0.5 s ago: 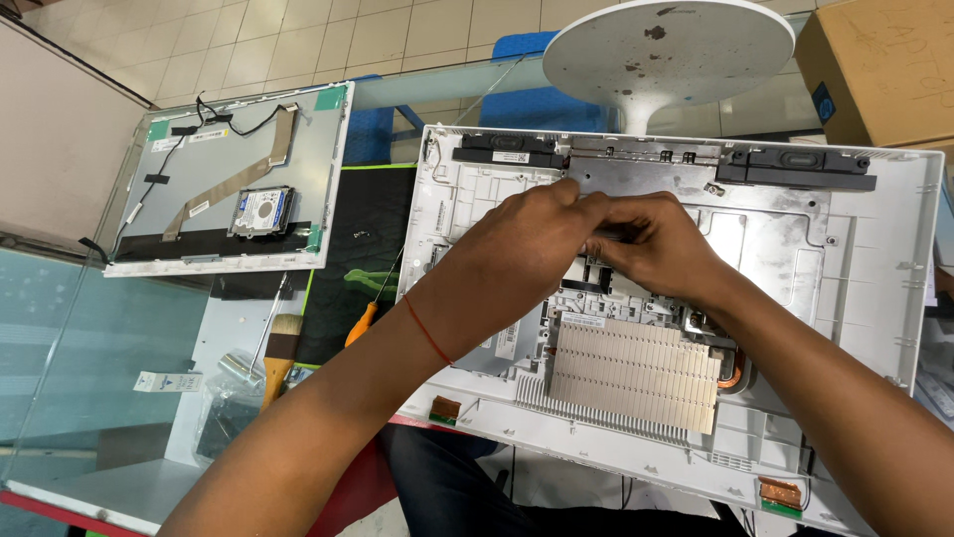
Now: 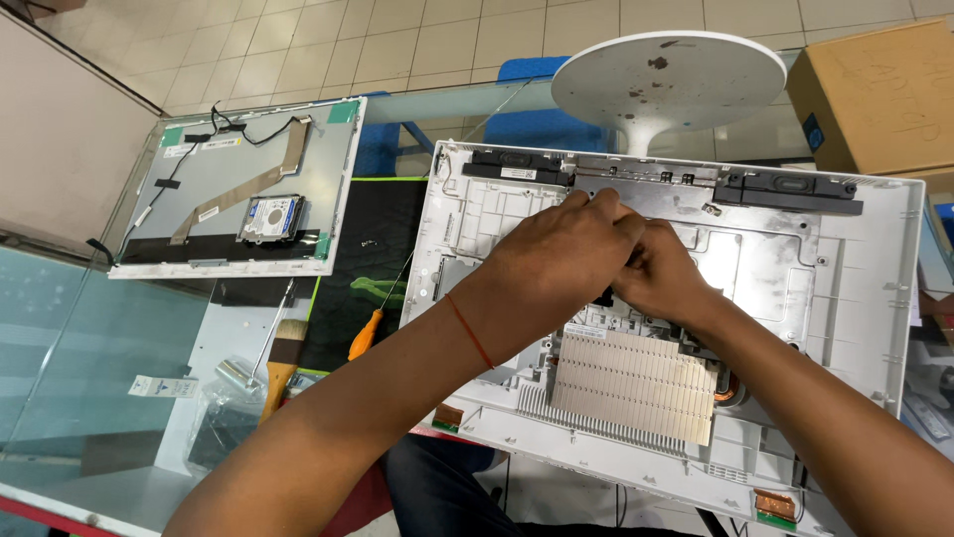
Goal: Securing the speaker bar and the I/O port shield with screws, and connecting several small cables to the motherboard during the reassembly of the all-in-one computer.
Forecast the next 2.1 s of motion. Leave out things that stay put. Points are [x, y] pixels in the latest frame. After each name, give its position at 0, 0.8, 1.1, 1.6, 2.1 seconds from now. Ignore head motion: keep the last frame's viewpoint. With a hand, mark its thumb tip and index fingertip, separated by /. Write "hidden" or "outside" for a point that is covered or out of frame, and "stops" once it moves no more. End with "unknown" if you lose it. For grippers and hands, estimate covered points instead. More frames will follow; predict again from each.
left hand: [588, 248]/[615, 239] [589, 235]/[606, 230] [602, 239]/[616, 237] [605, 225]/[601, 246] [596, 220]/[594, 240]
right hand: [586, 262]/[605, 272] [590, 258]/[598, 269] [589, 255]/[595, 267] [592, 250]/[599, 265] [598, 243]/[590, 258]

